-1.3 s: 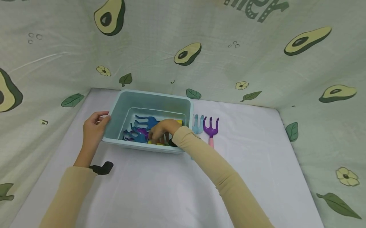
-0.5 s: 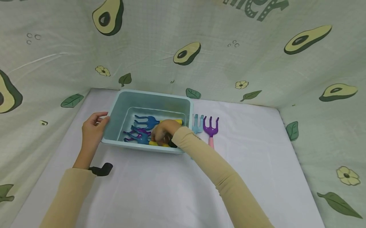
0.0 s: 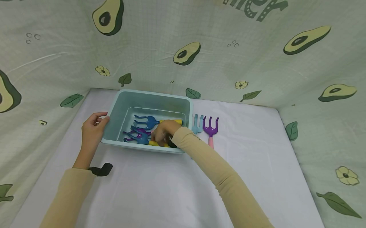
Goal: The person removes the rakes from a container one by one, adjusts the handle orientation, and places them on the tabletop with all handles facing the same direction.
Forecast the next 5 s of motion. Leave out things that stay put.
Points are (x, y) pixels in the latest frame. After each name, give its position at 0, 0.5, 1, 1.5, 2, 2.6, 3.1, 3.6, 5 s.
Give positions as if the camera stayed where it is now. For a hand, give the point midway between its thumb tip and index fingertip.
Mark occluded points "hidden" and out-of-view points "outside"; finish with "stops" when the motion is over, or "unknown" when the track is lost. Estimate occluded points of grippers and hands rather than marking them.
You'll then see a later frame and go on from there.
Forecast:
blue toy rake with yellow handle: (148, 141) (147, 135) (149, 124) (154, 114) (166, 108) (201, 117) (222, 129) (231, 136) (227, 140)
right hand: (157, 146) (156, 141) (152, 131) (160, 122) (171, 120) (204, 130) (223, 138) (232, 146) (230, 151)

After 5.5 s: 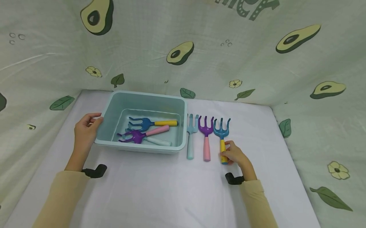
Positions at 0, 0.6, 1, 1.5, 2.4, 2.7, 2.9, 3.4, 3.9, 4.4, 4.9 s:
right hand: (225, 150) (225, 149) (225, 150) (225, 150) (227, 144) (225, 138) (221, 134) (204, 123) (179, 115) (154, 116) (142, 128)

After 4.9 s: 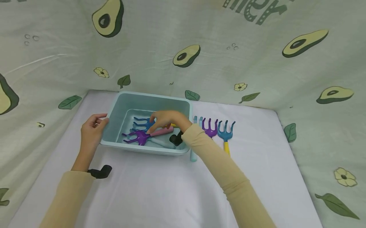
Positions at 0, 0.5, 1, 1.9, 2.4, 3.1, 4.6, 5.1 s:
pale blue toy rake: (150, 139) (150, 139) (150, 139) (150, 142) (150, 143) (148, 145) (155, 109) (176, 106)
purple toy rake with pink handle: (149, 136) (149, 136) (149, 136) (150, 126) stops
right hand: (148, 128) (149, 138) (151, 141) (151, 145) (152, 148) (151, 150) (160, 117) (180, 114)

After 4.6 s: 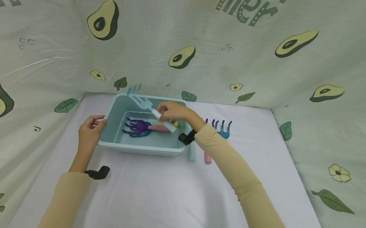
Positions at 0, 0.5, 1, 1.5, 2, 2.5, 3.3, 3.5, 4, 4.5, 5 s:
pale blue toy rake: (152, 110) (172, 107) (198, 113) (229, 127) (243, 141) (242, 146) (240, 145) stops
right hand: (157, 118) (176, 115) (202, 122) (231, 134) (246, 149) (246, 154) (243, 151) (243, 150) stops

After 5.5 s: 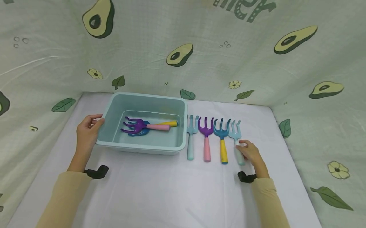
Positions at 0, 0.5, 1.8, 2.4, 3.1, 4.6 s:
right hand: (241, 146) (241, 145) (226, 122) (194, 115) (166, 117) (154, 131)

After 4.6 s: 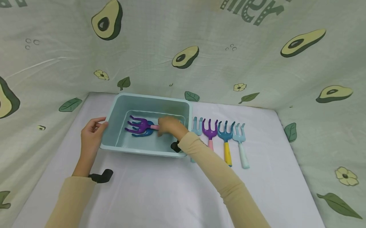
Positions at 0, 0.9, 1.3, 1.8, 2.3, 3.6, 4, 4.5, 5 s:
purple toy rake with pink handle: (150, 127) (150, 127) (149, 128) (150, 130) (149, 130) (147, 123) (152, 117) (169, 111) (195, 116)
right hand: (158, 132) (154, 128) (155, 134) (154, 135) (153, 135) (149, 127) (156, 123) (173, 118) (200, 123)

